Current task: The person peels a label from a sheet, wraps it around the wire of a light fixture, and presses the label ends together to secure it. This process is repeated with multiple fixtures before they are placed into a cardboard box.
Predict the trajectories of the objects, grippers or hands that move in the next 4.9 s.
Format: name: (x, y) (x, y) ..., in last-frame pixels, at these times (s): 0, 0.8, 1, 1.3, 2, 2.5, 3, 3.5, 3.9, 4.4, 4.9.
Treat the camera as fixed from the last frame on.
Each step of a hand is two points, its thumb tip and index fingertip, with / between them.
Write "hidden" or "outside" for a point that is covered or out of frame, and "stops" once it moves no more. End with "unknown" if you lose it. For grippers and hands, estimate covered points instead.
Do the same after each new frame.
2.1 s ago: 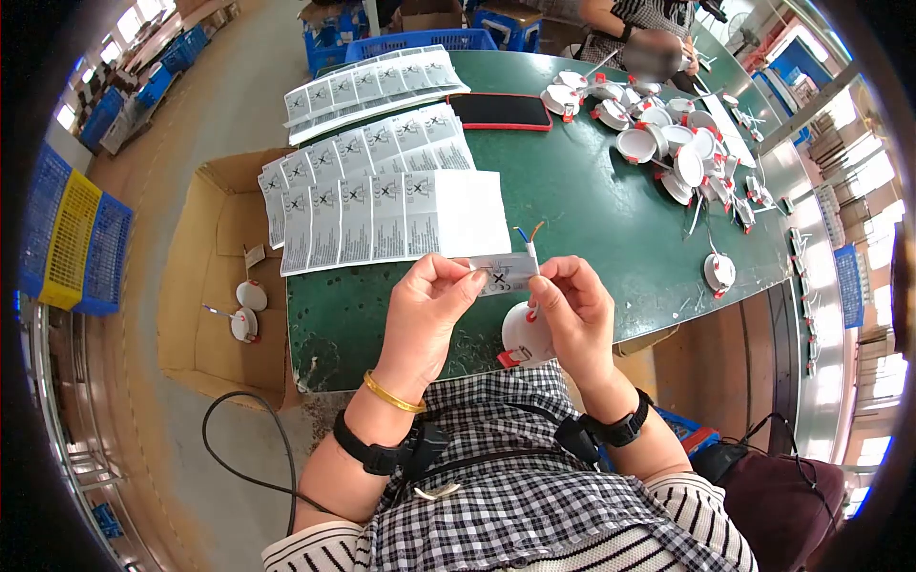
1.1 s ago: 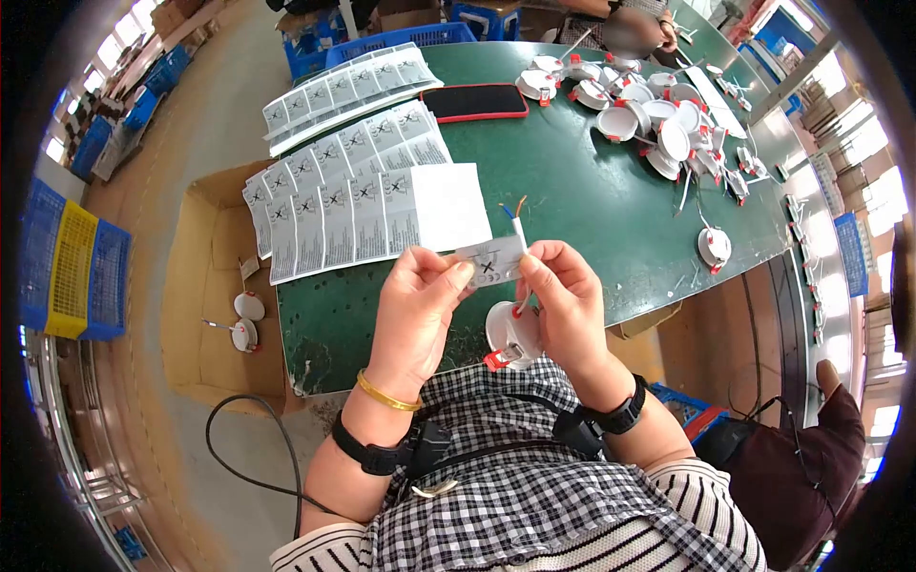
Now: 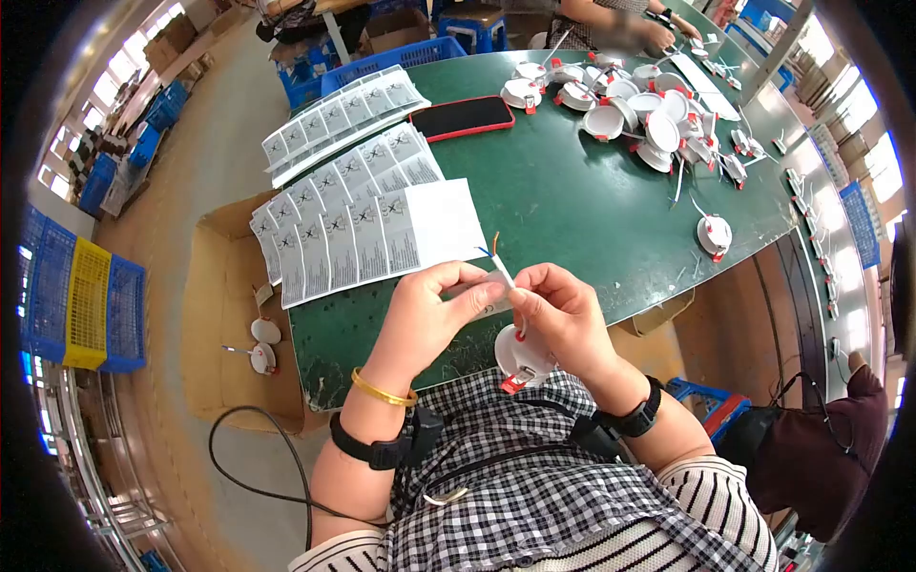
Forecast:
white round light fixture: (524, 355) (519, 354) (522, 358) (531, 357) (530, 358) (508, 345) (518, 362) (510, 358) (481, 335) (227, 316) (245, 310)
silver printed label: (490, 300) (471, 296) (468, 309) (479, 300) (483, 300) (462, 291) (475, 295) (459, 279) (419, 280) (185, 308) (233, 295)
left hand: (489, 283)/(490, 279) (474, 282)/(475, 280) (490, 289)/(483, 286) (479, 283)/(483, 284) (478, 266)/(486, 267) (490, 306)/(494, 298) (518, 365)/(514, 369) (549, 439)/(540, 440) (513, 423)/(509, 419) (193, 325)/(200, 325) (168, 340)/(173, 338)
right hand: (514, 293)/(512, 292) (506, 304)/(506, 302) (502, 309)/(503, 306) (514, 302)/(513, 308) (526, 298)/(528, 310) (540, 311)/(529, 308) (567, 367)/(566, 363) (614, 427)/(601, 415) (569, 417)/(552, 393) (705, 221)/(706, 208) (689, 215)/(681, 208)

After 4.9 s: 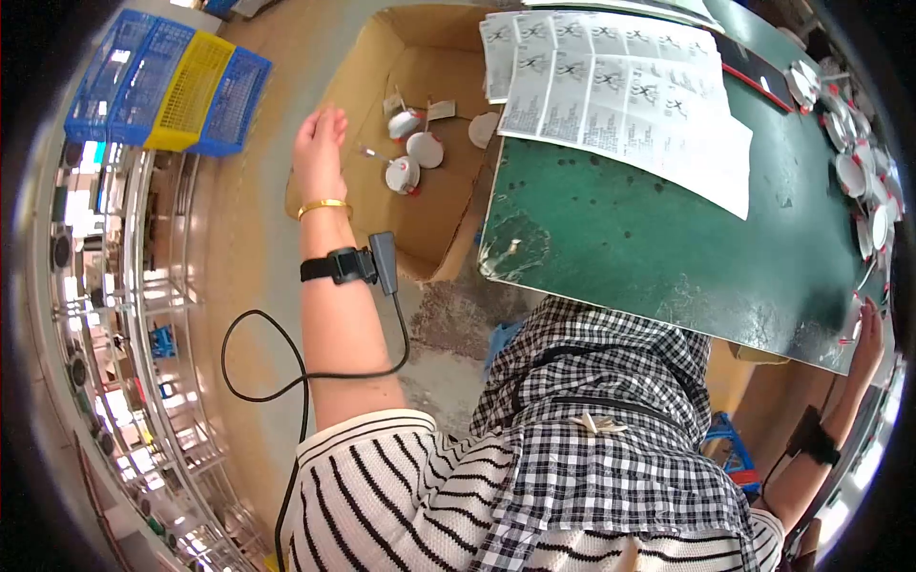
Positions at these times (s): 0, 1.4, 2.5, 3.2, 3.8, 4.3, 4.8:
silver printed label: (745, 149) (745, 149) (761, 172) (774, 170) hidden hidden (884, 192)
partly used label sheet: (633, 122) (633, 122) (678, 173) (710, 187) (739, 183) stops
left hand: (328, 107)/(333, 108) (751, 319)/(783, 285) (774, 162)/(774, 150) (779, 172)/(778, 167) unknown
right hand: (870, 312)/(867, 300) (820, 262)/(812, 261) (785, 222)/(792, 183) (781, 221)/(785, 186) (746, 400)/(749, 324) (685, 426)/(664, 397) (707, 417)/(694, 387)

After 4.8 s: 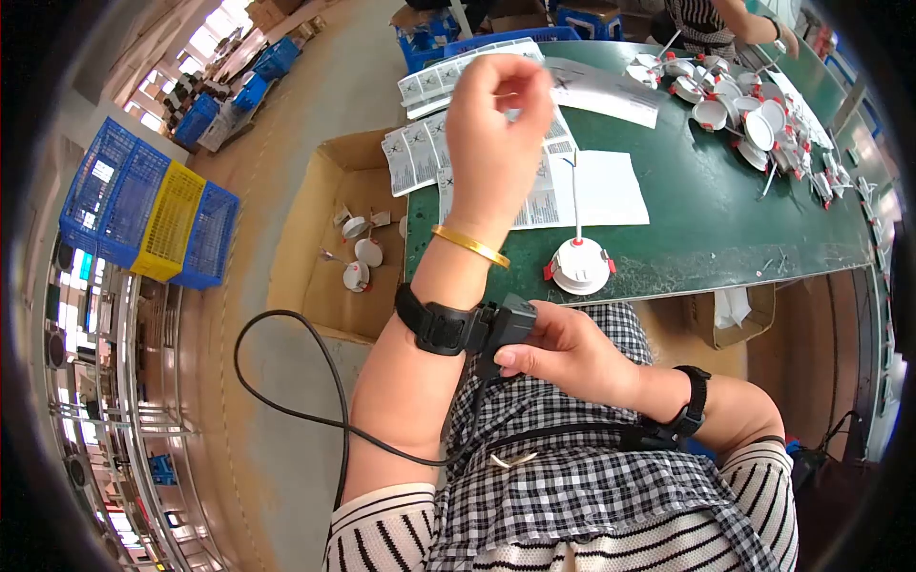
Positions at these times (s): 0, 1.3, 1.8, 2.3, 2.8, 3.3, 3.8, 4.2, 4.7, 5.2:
white round light fixture: (580, 266) (580, 266) (580, 266) (580, 279) (595, 325) (597, 331) (597, 332) (599, 330) (599, 328) (595, 286)
silver printed label: (587, 89) (594, 247) (593, 259) (584, 205) (587, 238) (587, 238) (588, 234) (590, 232) (594, 232) (590, 205)
left hand: (550, 84)/(534, 76) (532, 262)/(531, 248) (572, 282)/(572, 259) (558, 233)/(552, 233) (574, 254)/(567, 257) (572, 251)/(564, 257) (570, 249)/(563, 254) (570, 248)/(565, 252) (573, 250)/(566, 253) (571, 225)/(563, 229)
right hand: (499, 356)/(499, 345) (637, 236)/(625, 241) (628, 246)/(615, 253) (580, 246)/(578, 237) (593, 287)/(594, 280) (593, 291)/(599, 293) (592, 291)/(598, 295) (594, 290)/(601, 294) (596, 289)/(601, 292) (592, 261)/(594, 253)

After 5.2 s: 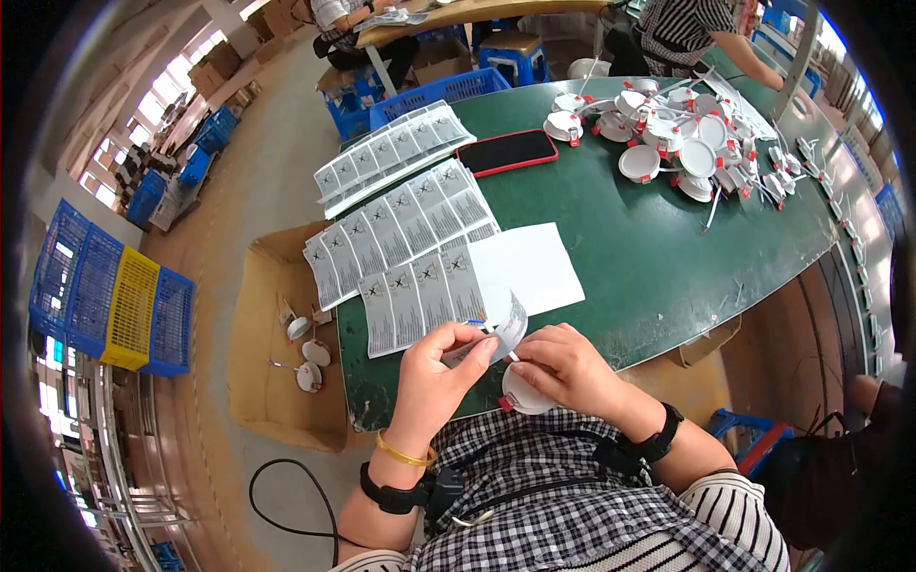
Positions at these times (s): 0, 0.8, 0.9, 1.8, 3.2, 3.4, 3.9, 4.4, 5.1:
white round light fixture: (528, 388) (512, 382) (511, 383) (515, 375) (524, 372) (526, 370) (529, 405) (547, 445) (560, 447)
silver printed label: (501, 332) (475, 335) (472, 334) (492, 319) (504, 312) (508, 312) (515, 341) (529, 376) (524, 388)
left hand: (489, 345)/(483, 344) (481, 331)/(480, 325) (481, 332)/(480, 326) (467, 329)/(466, 325) (481, 319)/(473, 322) (484, 318)/(478, 322) (481, 346)/(471, 340) (525, 383)/(522, 378) (528, 390)/(521, 380)
right hand: (519, 370)/(520, 360) (501, 338)/(508, 327) (499, 340)/(506, 329) (518, 325)/(528, 319) (530, 309)/(530, 308) (534, 310)/(534, 308) (545, 343)/(542, 338) (560, 379)/(559, 374) (537, 399)/(537, 388)

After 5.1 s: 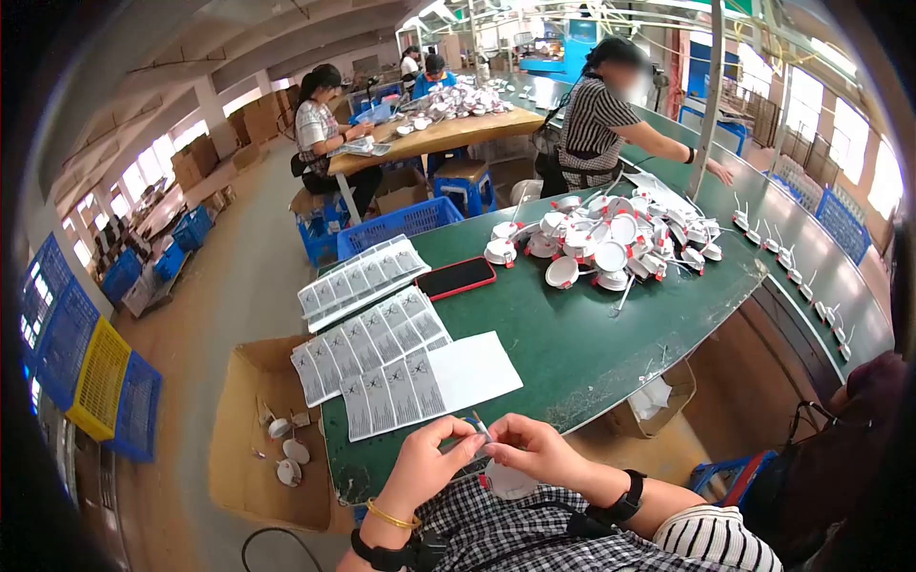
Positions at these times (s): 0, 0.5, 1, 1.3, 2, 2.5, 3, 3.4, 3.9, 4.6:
white round light fixture: (510, 478) (515, 472) (512, 476) (512, 481) (534, 462) (488, 455) (275, 417) (289, 418) (306, 420) (306, 420)
white round light fixture: (561, 272) (561, 272) (561, 272) (561, 272) (561, 272) (561, 272) (565, 273) (549, 321) (477, 455) (474, 452)
silver printed label: (477, 442) (476, 438) (471, 439) (476, 444) (507, 410) (430, 432) (265, 409) hidden hidden hidden
left hand: (479, 441)/(474, 437) (453, 432)/(452, 424) (453, 419)/(454, 428) (472, 431)/(472, 435) (419, 436)/(426, 441) (426, 440)/(419, 434) (260, 416)/(259, 413) (277, 410)/(277, 401) (496, 478)/(485, 445) (482, 467)/(472, 435)
right hand: (488, 449)/(488, 444) (495, 436)/(498, 435) (490, 433)/(494, 436) (489, 441)/(494, 443) (525, 411)/(525, 414) (505, 399)/(498, 396) (588, 280)/(584, 267) (570, 312)/(570, 302) (487, 442)/(478, 430) (454, 439)/(456, 432)

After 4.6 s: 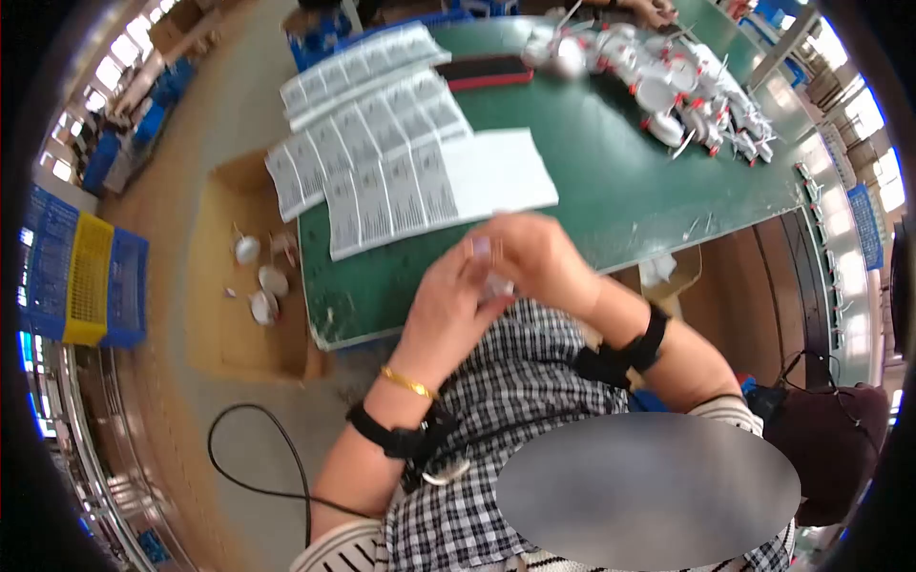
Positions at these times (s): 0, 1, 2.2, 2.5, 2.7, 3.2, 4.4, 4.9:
white round light fixture: (494, 280) (478, 273) (478, 273) (478, 273) (478, 273) (478, 273) (478, 273) (477, 250)
silver printed label: (434, 182) (434, 182) (369, 124) (438, 200) (467, 230) (475, 249) (497, 274) (555, 314)
partly used label sheet: (439, 186) (471, 181) stops
left hand: (502, 302)/(497, 255) (410, 180)/(405, 176) (302, 128)/(299, 126) (340, 211)/(341, 200) (408, 257)/(401, 242) (422, 281)/(407, 261) (465, 310)/(458, 296) (517, 314)/(516, 303)
right hand: (476, 258)/(480, 248) (553, 194)/(540, 165) (508, 190)/(497, 157) (531, 206)/(490, 157) (533, 237)/(503, 205) (527, 245)/(509, 226) (523, 216)/(501, 198) (441, 206)/(454, 215)

